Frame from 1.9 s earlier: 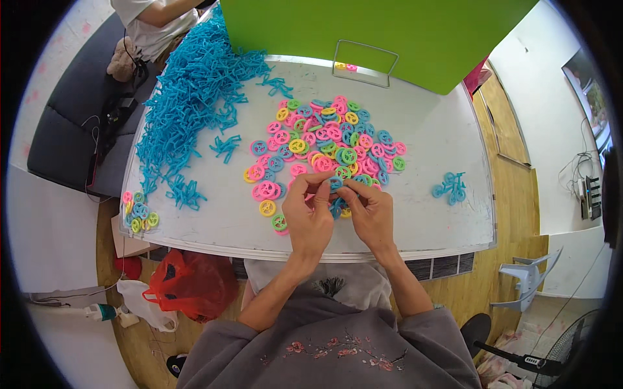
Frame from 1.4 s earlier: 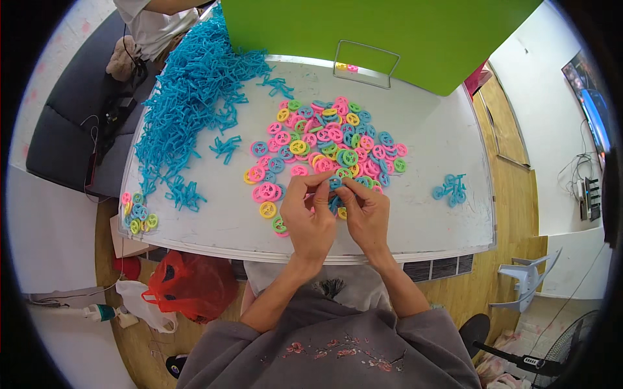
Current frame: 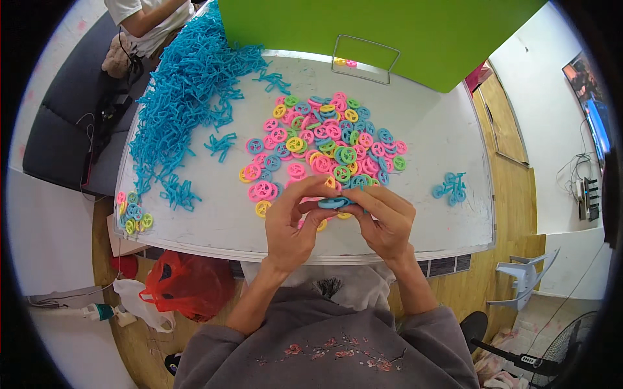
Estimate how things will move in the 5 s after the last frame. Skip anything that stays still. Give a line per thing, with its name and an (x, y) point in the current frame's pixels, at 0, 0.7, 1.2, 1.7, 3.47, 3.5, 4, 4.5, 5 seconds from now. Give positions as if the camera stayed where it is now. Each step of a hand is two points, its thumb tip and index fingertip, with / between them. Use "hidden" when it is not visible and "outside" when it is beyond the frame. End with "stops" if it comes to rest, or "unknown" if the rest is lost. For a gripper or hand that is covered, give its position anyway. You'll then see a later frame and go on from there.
blue toy bicycle with blue wheels: (336, 202) (350, 189) (360, 188) (366, 193) (464, 181) stops
blue toy bicycle frame: hidden hidden hidden hidden hidden hidden hidden (192, 204) (321, 212)
bunch of blue toy bicycle frames: (179, 193) (179, 193) (179, 193) (179, 193) (196, 203) (199, 202) (189, 165) (202, 150) (202, 150)
left hand: (325, 205)/(327, 184) (332, 191)/(330, 182) (335, 189)/(334, 172) (340, 189)/(350, 184) (199, 198)/(199, 192) (199, 197)/(198, 191) (179, 163)/(180, 155) (199, 208)/(185, 194) (306, 215)/(306, 202)
right hand: (347, 203)/(349, 185) (359, 206)/(364, 177) (369, 203)/(371, 180) (378, 194)/(374, 179) (438, 189)/(441, 180) (431, 192)/(433, 183) (333, 217)/(332, 207) (342, 221)/(338, 211) (341, 214)/(334, 189)

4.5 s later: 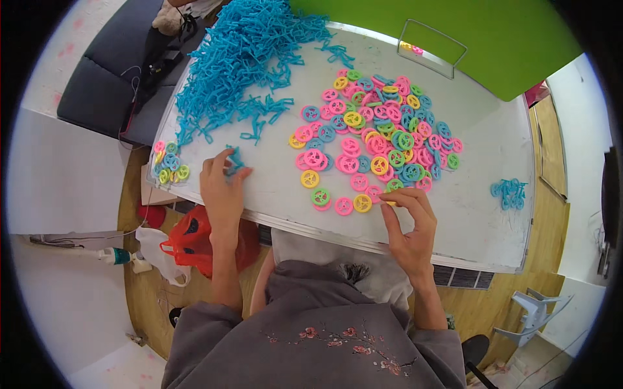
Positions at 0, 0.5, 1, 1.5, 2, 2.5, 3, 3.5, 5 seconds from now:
blue toy bicycle frame: (234, 162) (369, 193) (392, 193) (408, 200) (397, 188) (399, 193) (393, 189) (387, 201) (404, 202)
pink toy wheel: (313, 159) (313, 159) (313, 159) (314, 159) (358, 181) (376, 186) (378, 186) (378, 187) (400, 211)
left hand: (241, 168)/(228, 151) (352, 193)/(355, 180) (379, 193)/(385, 184) (318, 163)/(317, 146) (353, 178)/(351, 170) (373, 184)/(371, 178) (372, 186)/(373, 175) (370, 186)/(376, 172) (326, 168)/(320, 150)
right hand: (387, 207)/(386, 197) (389, 200)/(388, 172) (394, 203)/(397, 178) (404, 204)/(413, 184) (394, 193)/(393, 180) (388, 197)/(391, 187) (391, 192)/(400, 179) (384, 199)/(389, 190) (400, 215)/(404, 198)

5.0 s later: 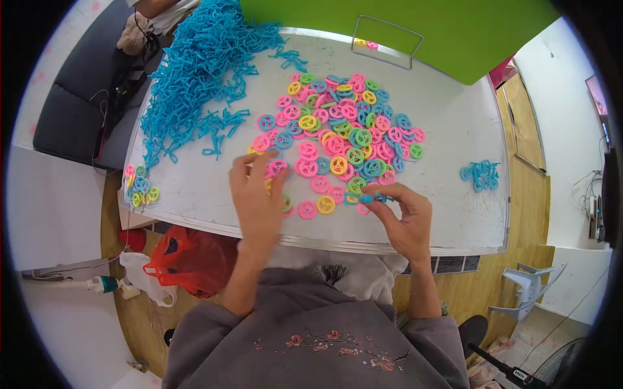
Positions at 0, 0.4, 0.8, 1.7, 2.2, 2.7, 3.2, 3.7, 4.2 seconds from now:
blue toy bicycle frame: (368, 198) (356, 195) (347, 199) (342, 197) (348, 193) (351, 190) (352, 190) (415, 190) (471, 185)
pink toy wheel: (364, 208) hidden hidden hidden (353, 209) (352, 211) (389, 207) (418, 203) hidden
pink toy wheel: (276, 168) (322, 189) (328, 191) (325, 188) (329, 191) (335, 193) (333, 189) (396, 191) (458, 190)
left hand: (288, 174)/(279, 157) (321, 189)/(319, 183) (331, 190)/(337, 183) (329, 184)/(337, 180) (330, 186)/(340, 180) (326, 188)/(338, 179) (329, 193)/(336, 177) (301, 183)/(303, 170) (219, 161)/(216, 152)
right hand: (365, 212)/(367, 195) (360, 200)/(364, 188) (355, 204)/(355, 193) (348, 202)/(350, 190) (347, 198)/(350, 187) (350, 195)/(349, 185) (357, 194)/(359, 184) (422, 194)/(420, 187) (471, 187)/(484, 182)

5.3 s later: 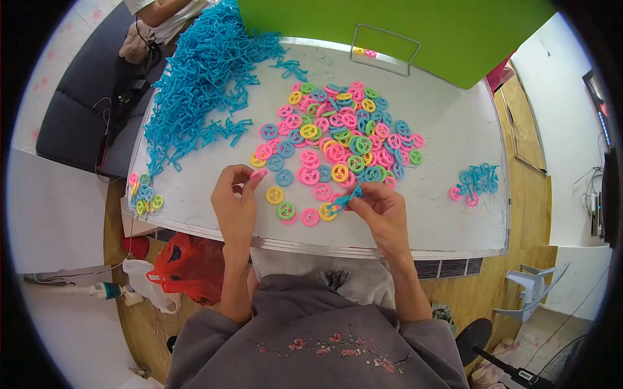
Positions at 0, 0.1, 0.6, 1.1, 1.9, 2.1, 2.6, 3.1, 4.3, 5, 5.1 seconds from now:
blue toy bicycle frame: (347, 198) (346, 199) (343, 203) (342, 202) (345, 206) (347, 205) (363, 234) (357, 194) (355, 199) (350, 195) (349, 196)
pink toy wheel: (258, 175) (283, 187) (321, 202) (324, 200) (327, 203) (326, 205) (353, 236) hidden hidden hidden (353, 216)
pink toy wheel: (264, 152) (264, 152) (264, 152) (264, 152) (264, 152) (264, 152) (264, 152) (271, 158) (329, 196) (330, 198) (334, 197)
left hand: (264, 180)/(258, 176) (280, 190)/(274, 186) (320, 203)/(314, 199) (315, 200)/(318, 191) (317, 200)/(319, 194) (326, 206)/(325, 198) (339, 213)/(341, 202) (272, 161)/(268, 155) (333, 195)/(335, 179) (331, 196)/(332, 181) (330, 196)/(330, 187)
right hand: (351, 201)/(354, 187) (352, 201)/(352, 188) (348, 203)/(351, 198) (338, 209)/(343, 195) (344, 206)/(348, 196) (346, 209)/(350, 198) (357, 236)/(354, 214) (356, 201)/(354, 187) (350, 206)/(353, 192) (348, 199)/(353, 184) (348, 199)/(352, 184)

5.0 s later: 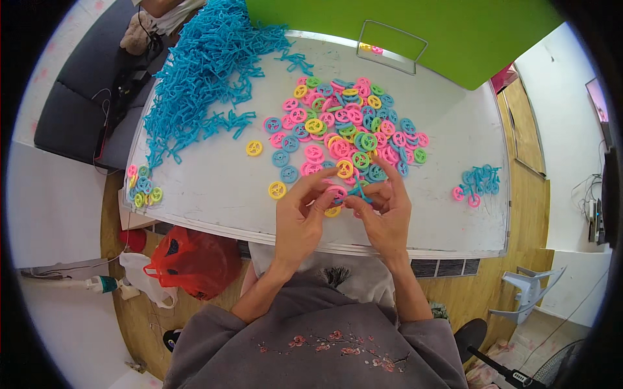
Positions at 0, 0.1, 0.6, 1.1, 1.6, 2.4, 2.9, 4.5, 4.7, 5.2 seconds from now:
blue toy bicycle frame: (357, 192) (356, 193) (358, 192) (361, 199) (360, 193) (477, 193) (475, 190) (475, 198) stops
blue toy bicycle frame: hidden hidden hidden hidden hidden hidden (205, 113) (372, 196) (370, 196) (366, 203)
pink toy wheel: hidden (358, 213) (353, 216) (357, 216) (360, 216) hidden hidden (473, 213) stops
pink toy wheel: (336, 194) (340, 193) (341, 193) (345, 197) (340, 195) (463, 195) stops
pink toy wheel: hidden hidden hidden hidden hidden (313, 171) (313, 171) (332, 201) (342, 203) (342, 201)
left hand: (336, 192)/(338, 176) (336, 192)/(335, 183) (334, 192)/(333, 186) (340, 191)/(343, 186) (340, 196)/(340, 187) (242, 128)/(241, 115) (211, 104)/(211, 98) (334, 209)/(328, 197) (345, 203)/(341, 194) (342, 199)/(339, 193)
right hand: (353, 195)/(358, 180) (353, 196)/(357, 180) (352, 194)/(354, 183) (361, 198)/(366, 189) (354, 200)/(358, 182) (477, 195)/(481, 184) (479, 190)/(481, 178) (362, 201)/(363, 193) (358, 201)/(357, 192) (356, 203)/(352, 195)

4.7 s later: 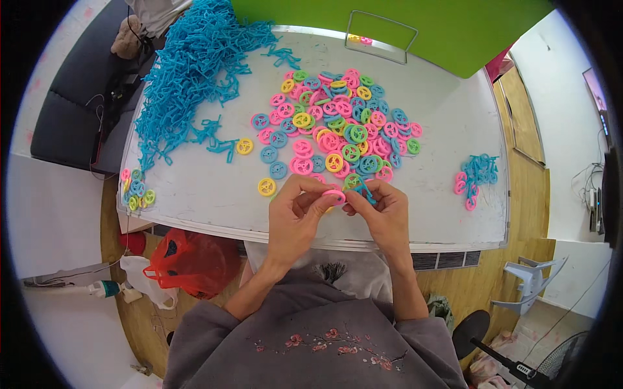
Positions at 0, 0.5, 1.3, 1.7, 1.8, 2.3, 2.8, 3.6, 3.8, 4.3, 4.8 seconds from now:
blue toy bicycle frame: (362, 190) (357, 197) (342, 203) (342, 207) (341, 207) (340, 202) (344, 212) (354, 191) (351, 196) (344, 195) (351, 189)
pink toy wheel: (334, 197) (334, 195) (329, 194) (333, 193) (332, 194) (332, 192) (328, 199) hidden hidden hidden (351, 208)
pink toy wheel: (303, 165) (303, 165) (303, 165) (303, 165) (303, 165) (303, 165) (303, 165) (319, 184) (326, 189) (323, 190) (330, 190)
left hand: (336, 198)/(331, 188) (333, 193)/(329, 188) (321, 190)/(330, 177) (321, 192)/(334, 180) (321, 191)/(333, 181) (317, 193)/(330, 180) (329, 200)/(335, 185) (313, 179)/(306, 175) (323, 184)/(318, 181) (322, 185)/(316, 183) (321, 186)/(317, 187)
right hand: (349, 195)/(348, 186) (348, 197)/(344, 189) (340, 204)/(341, 193) (341, 205)/(341, 194) (340, 204)/(341, 194) (340, 200)/(342, 189) (354, 215)/(349, 198) (359, 200)/(359, 186) (356, 202)/(355, 188) (350, 202)/(347, 189) (351, 193)/(346, 188)

